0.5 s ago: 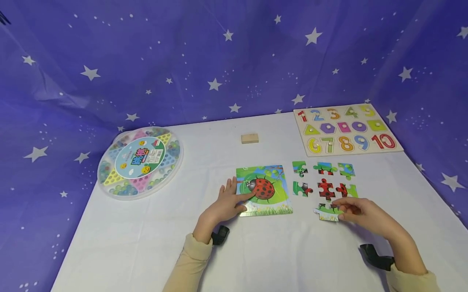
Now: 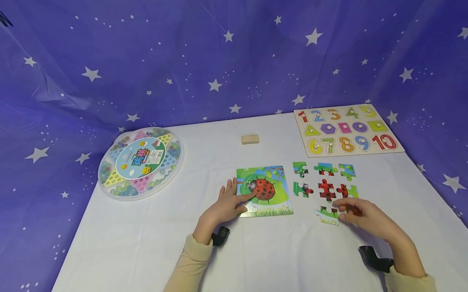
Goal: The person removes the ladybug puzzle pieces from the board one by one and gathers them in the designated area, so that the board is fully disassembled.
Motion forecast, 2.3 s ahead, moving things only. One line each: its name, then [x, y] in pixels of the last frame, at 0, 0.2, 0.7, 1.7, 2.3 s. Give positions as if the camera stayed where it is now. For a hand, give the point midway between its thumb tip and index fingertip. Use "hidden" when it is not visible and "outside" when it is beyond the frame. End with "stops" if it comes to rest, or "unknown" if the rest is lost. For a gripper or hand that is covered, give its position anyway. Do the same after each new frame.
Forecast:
right hand: [335, 211] [326, 208] [270, 203] [249, 204] unknown

